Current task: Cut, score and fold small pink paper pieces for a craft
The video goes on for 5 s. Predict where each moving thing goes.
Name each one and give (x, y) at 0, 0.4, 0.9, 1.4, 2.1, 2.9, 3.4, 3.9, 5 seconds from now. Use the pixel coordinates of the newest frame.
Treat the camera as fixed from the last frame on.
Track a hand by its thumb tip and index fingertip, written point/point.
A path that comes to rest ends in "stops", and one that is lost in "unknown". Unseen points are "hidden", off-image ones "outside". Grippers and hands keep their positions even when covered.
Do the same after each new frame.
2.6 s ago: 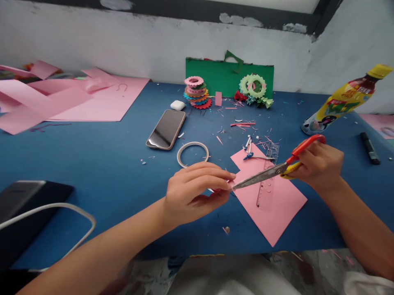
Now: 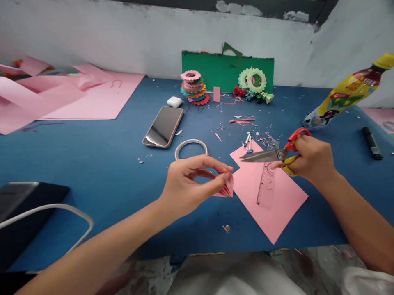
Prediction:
scissors with red and yellow handles: (281, 155) (275, 160) (273, 161) (272, 161) (270, 161) (270, 162) (271, 162) (288, 132) (290, 135)
small pleated pink paper piece: (226, 186) (226, 182) (226, 181) (226, 181) (225, 181) (225, 180) (225, 181) (222, 181) (232, 181)
blue and silver drawing compass: (250, 147) (250, 147) (250, 147) (250, 147) (250, 147) (250, 147) (250, 147) (250, 147) (270, 143)
left hand: (229, 176)/(228, 175) (226, 176)/(230, 173) (224, 176)/(228, 173) (223, 174)/(227, 171) (223, 172)/(228, 171) (225, 173)/(229, 171) (226, 172)/(227, 170) (226, 167)/(221, 169) (238, 178)/(236, 172)
right hand: (270, 160)/(288, 147) (268, 166)/(288, 151) (266, 165)/(286, 152) (266, 165)/(284, 152) (264, 166)/(283, 153) (274, 157)/(283, 152) (265, 164)/(285, 158) (284, 140)/(302, 142) (266, 158)/(268, 160)

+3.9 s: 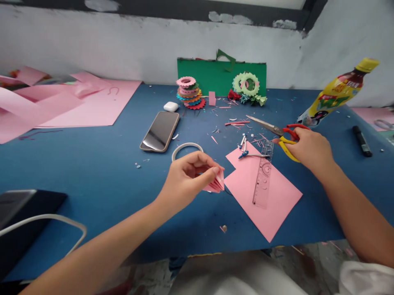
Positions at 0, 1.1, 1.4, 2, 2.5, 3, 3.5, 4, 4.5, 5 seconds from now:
small pleated pink paper piece: (216, 182) (226, 181) (231, 182) (234, 192) (236, 192) (234, 186) stops
blue and silver drawing compass: (246, 152) (260, 144) (269, 147) (273, 156) (263, 152) (285, 164) (285, 180) (284, 179) (276, 179) (274, 163)
left hand: (220, 168)/(215, 170) (231, 178)/(230, 172) (234, 184)/(234, 174) (240, 189)/(239, 182) (241, 195)/(238, 182) (239, 185)/(235, 175) (239, 186)/(236, 177) (237, 183)/(234, 177) (237, 182)/(235, 175) (237, 186)/(235, 175)
right hand: (277, 140)/(294, 142) (259, 158)/(262, 160) (263, 172)/(265, 175) (256, 184)/(256, 187) (258, 171)/(259, 175) (262, 190)/(263, 186) (260, 201)/(259, 206) (259, 197)/(261, 210) (256, 198)/(252, 199) (256, 187)/(254, 182)

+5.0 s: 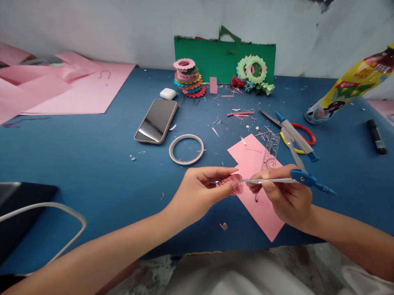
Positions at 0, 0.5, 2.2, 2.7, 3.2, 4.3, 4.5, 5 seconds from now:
small pleated pink paper piece: (235, 184) (235, 184) (238, 185) (239, 184) (240, 186) (241, 191) (240, 190) (237, 188)
blue and silver drawing compass: (299, 166) (300, 188) (298, 195) (297, 195) (295, 195) (296, 196) (306, 185) (300, 188)
left hand: (240, 185)/(238, 172) (240, 182)/(240, 172) (242, 182)/(242, 172) (243, 184)/(241, 171) (244, 186)/(243, 173) (247, 191)/(248, 185) (247, 187)/(247, 181) (245, 184)/(243, 172)
right hand: (262, 187)/(262, 182) (263, 197)/(260, 198) (262, 200)/(261, 201) unknown

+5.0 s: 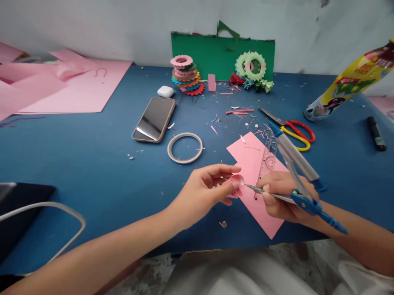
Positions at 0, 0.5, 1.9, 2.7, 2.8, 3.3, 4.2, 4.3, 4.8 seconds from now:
blue and silver drawing compass: (299, 185) (296, 183) hidden (292, 162) (293, 162) (290, 166) (266, 152) (261, 155) (257, 157)
left hand: (244, 182)/(242, 170) (244, 184)/(243, 174) (243, 184)/(242, 175) (245, 184)/(242, 173) (245, 184)/(243, 173) (243, 185)/(244, 176) (240, 180)/(237, 179) (241, 181)/(237, 179) (239, 184)/(239, 185)

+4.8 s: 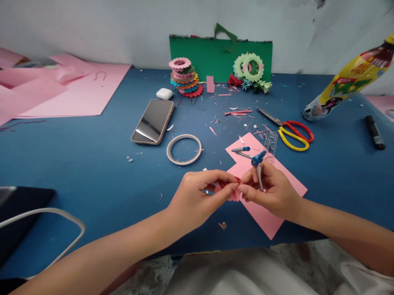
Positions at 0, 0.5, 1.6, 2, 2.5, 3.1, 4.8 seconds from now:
small pleated pink paper piece: (233, 191) (241, 186) (235, 191) (237, 196) (237, 197) (238, 199) (235, 201)
blue and silver drawing compass: (255, 158) (255, 154) (264, 155) (288, 158) (286, 169) (282, 184) (291, 199)
left hand: (237, 185)/(238, 186) (225, 163)/(225, 161) (240, 184)/(243, 180) (243, 189)/(246, 184) (243, 192)/(246, 186) (245, 193)/(246, 187) (245, 188)/(244, 194)
right hand: (241, 188)/(251, 185) (243, 182)/(258, 180) (270, 162)/(271, 181) (275, 182)/(269, 187) unknown

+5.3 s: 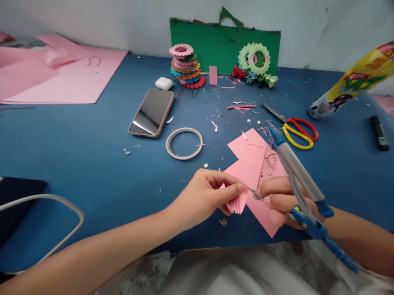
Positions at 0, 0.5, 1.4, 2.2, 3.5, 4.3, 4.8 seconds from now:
small pleated pink paper piece: (237, 201) (238, 203) (239, 204) (237, 190) (236, 189) (224, 170) (224, 170)
blue and silver drawing compass: (303, 206) (306, 179) (308, 172) (258, 159) (255, 151) (240, 158) (244, 158)
left hand: (247, 187)/(248, 194) (247, 189)/(249, 198) (249, 190)/(252, 193) (245, 177)/(239, 183) (241, 186)/(243, 178) (197, 148)/(195, 142) (194, 155)/(206, 149)
right hand: (275, 219)/(267, 211) (277, 205)/(270, 201) (282, 199)/(270, 198) (245, 187)/(262, 187) (248, 176)/(258, 178) (252, 162)/(254, 164) (272, 142)/(275, 135)

